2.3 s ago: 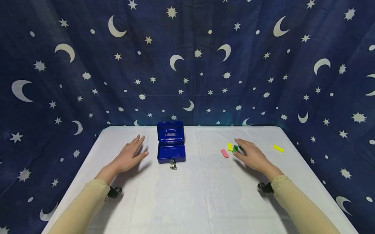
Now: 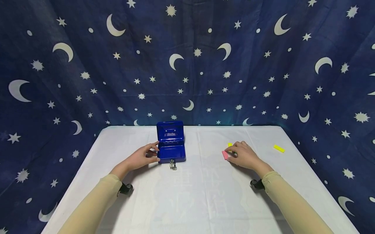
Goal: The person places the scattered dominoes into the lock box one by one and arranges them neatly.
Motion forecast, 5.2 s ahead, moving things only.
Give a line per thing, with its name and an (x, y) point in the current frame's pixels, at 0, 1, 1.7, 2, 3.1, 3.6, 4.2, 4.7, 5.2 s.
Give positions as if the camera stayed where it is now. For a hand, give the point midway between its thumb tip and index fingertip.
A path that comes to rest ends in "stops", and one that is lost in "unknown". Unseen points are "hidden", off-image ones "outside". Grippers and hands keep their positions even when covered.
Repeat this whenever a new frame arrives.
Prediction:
pink domino: (225, 155) (227, 161) (227, 161) (227, 161) (226, 160) (212, 152) (190, 149) (177, 148) (168, 148)
right hand: (228, 156) (230, 162) (230, 162) (230, 162) (229, 162) (214, 154) (192, 150) (178, 149) (169, 149)

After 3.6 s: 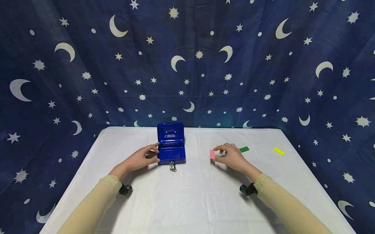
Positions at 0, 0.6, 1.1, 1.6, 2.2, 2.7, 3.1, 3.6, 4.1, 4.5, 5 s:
pink domino: (212, 154) (191, 151) (177, 149) (168, 150) (162, 153) stops
right hand: (215, 156) (193, 152) (179, 150) (169, 150) (164, 154) (163, 155) (163, 154) (163, 154) (166, 152) (179, 151) (203, 148)

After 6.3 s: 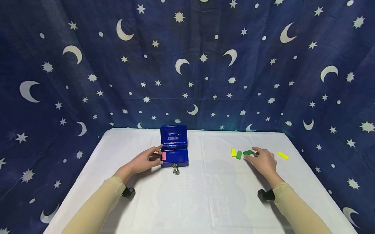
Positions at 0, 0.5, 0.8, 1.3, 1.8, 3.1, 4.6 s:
dark green domino: (248, 153) (248, 152) (248, 152) (248, 152) (248, 153) (248, 152) (211, 145)
right hand: (251, 153) (252, 154) (252, 155) (252, 155) (252, 155) (253, 156) (213, 146)

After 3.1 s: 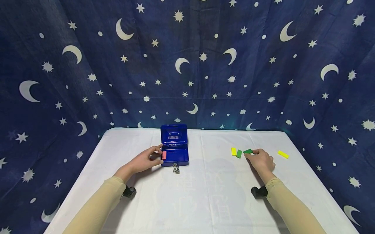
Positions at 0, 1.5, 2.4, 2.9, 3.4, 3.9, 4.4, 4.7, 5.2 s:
dark green domino: (248, 151) (211, 144) (187, 146) (176, 148) (170, 150) (169, 153) stops
right hand: (253, 155) (214, 145) (189, 147) (178, 149) (172, 151) (171, 154) stops

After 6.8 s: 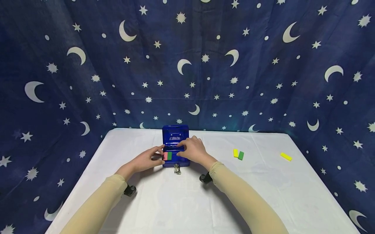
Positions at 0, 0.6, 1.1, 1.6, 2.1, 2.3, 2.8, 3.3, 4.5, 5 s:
right hand: (178, 151) (201, 147) (218, 148) (233, 152) (244, 156) stops

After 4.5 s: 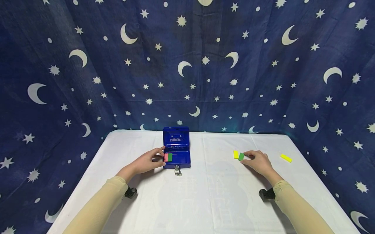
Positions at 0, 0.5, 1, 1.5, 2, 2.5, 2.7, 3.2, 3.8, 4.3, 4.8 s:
light green domino: (241, 157) (241, 157) (241, 156) (242, 156) (239, 147) (220, 146) (212, 146) (200, 147) (188, 151) (180, 151) (175, 154)
right hand: (245, 158) (245, 159) (245, 159) (246, 157) (243, 148) (222, 148) (214, 147) (202, 149) (191, 152) (183, 152) (177, 155)

